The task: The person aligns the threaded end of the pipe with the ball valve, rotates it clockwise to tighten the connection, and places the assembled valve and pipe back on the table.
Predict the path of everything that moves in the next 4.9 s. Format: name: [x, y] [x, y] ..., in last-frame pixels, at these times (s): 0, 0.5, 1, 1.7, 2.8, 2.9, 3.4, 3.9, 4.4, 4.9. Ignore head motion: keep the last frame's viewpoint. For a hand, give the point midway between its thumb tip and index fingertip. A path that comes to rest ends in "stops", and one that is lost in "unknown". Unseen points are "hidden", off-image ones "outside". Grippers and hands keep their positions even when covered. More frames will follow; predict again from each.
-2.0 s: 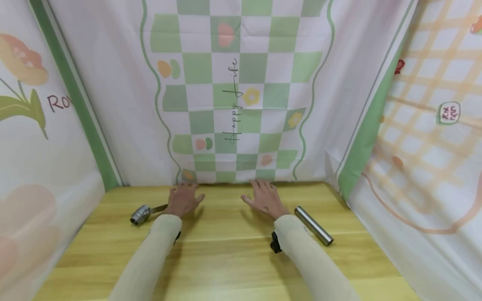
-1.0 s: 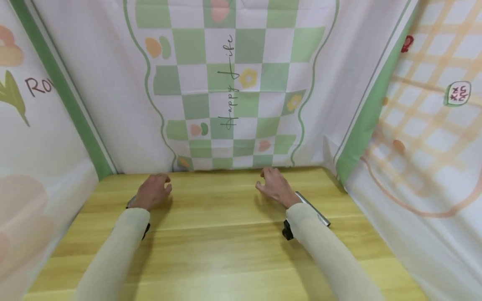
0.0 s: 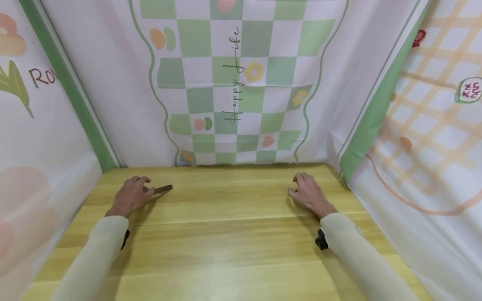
metal ball valve with brown lever: [149, 191] [140, 198] [139, 199] [136, 202] [132, 198] [130, 197] [131, 193] [136, 196] [141, 200] [140, 203]
left hand: [162, 186] [159, 192] [154, 195] [153, 195] [151, 190] [150, 189] [151, 187] [156, 190] [162, 191] [166, 193]
right hand: [302, 186] [310, 191] [318, 197] [324, 204] [326, 204] [326, 203] [325, 200] [325, 199] [324, 197] [323, 196]

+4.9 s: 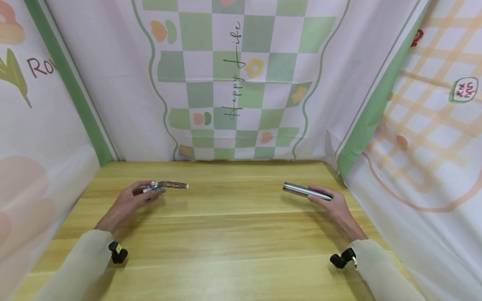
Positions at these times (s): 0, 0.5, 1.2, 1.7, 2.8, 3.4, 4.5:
metal ball valve with brown lever: [153, 187] [158, 188] [163, 190] [169, 192] [184, 196] [191, 195] [198, 197]
threaded steel pipe: [307, 192] [307, 193] [301, 196] [298, 196] [291, 199] [288, 199] [278, 199]
left hand: [165, 187] [169, 188] [174, 190] [180, 191] [196, 195] [203, 195] [209, 196]
right hand: [320, 192] [319, 192] [313, 195] [311, 195] [305, 197] [301, 198] [291, 197]

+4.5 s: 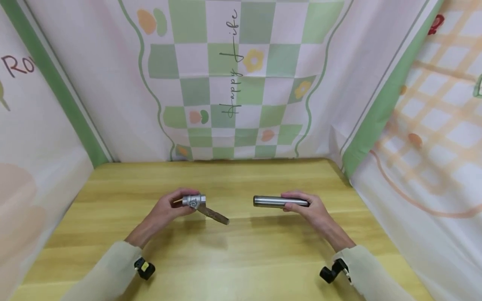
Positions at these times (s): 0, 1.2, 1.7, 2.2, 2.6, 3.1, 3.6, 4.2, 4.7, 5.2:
metal ball valve with brown lever: [194, 201] [199, 202] [202, 204] [204, 205] [206, 205] [208, 208] [211, 210] [214, 211] stops
threaded steel pipe: [280, 202] [272, 202] [269, 204] [267, 205] [265, 206] [262, 207] [261, 208] [259, 209] [257, 210] [255, 211]
left hand: [207, 200] [212, 202] [215, 203] [216, 203] [218, 205] [220, 207] [223, 209] [226, 211] stops
right hand: [293, 200] [285, 201] [283, 202] [281, 203] [278, 204] [275, 205] [275, 207] [271, 208] stops

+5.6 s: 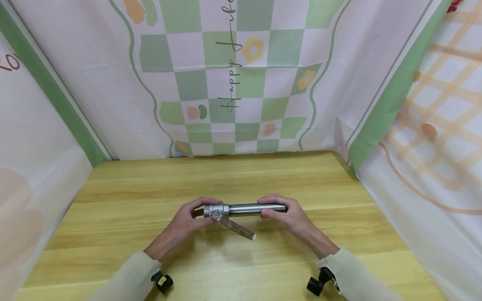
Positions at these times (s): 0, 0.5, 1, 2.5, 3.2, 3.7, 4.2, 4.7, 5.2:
metal ball valve with brown lever: [216, 212] [216, 210] [216, 208] [216, 200] stops
threaded steel pipe: [257, 209] [257, 207] [257, 205] [257, 198] stops
left hand: [229, 211] [229, 209] [229, 208] [228, 199] [227, 199] stops
right hand: [270, 207] [270, 207] [270, 202] [270, 196] stops

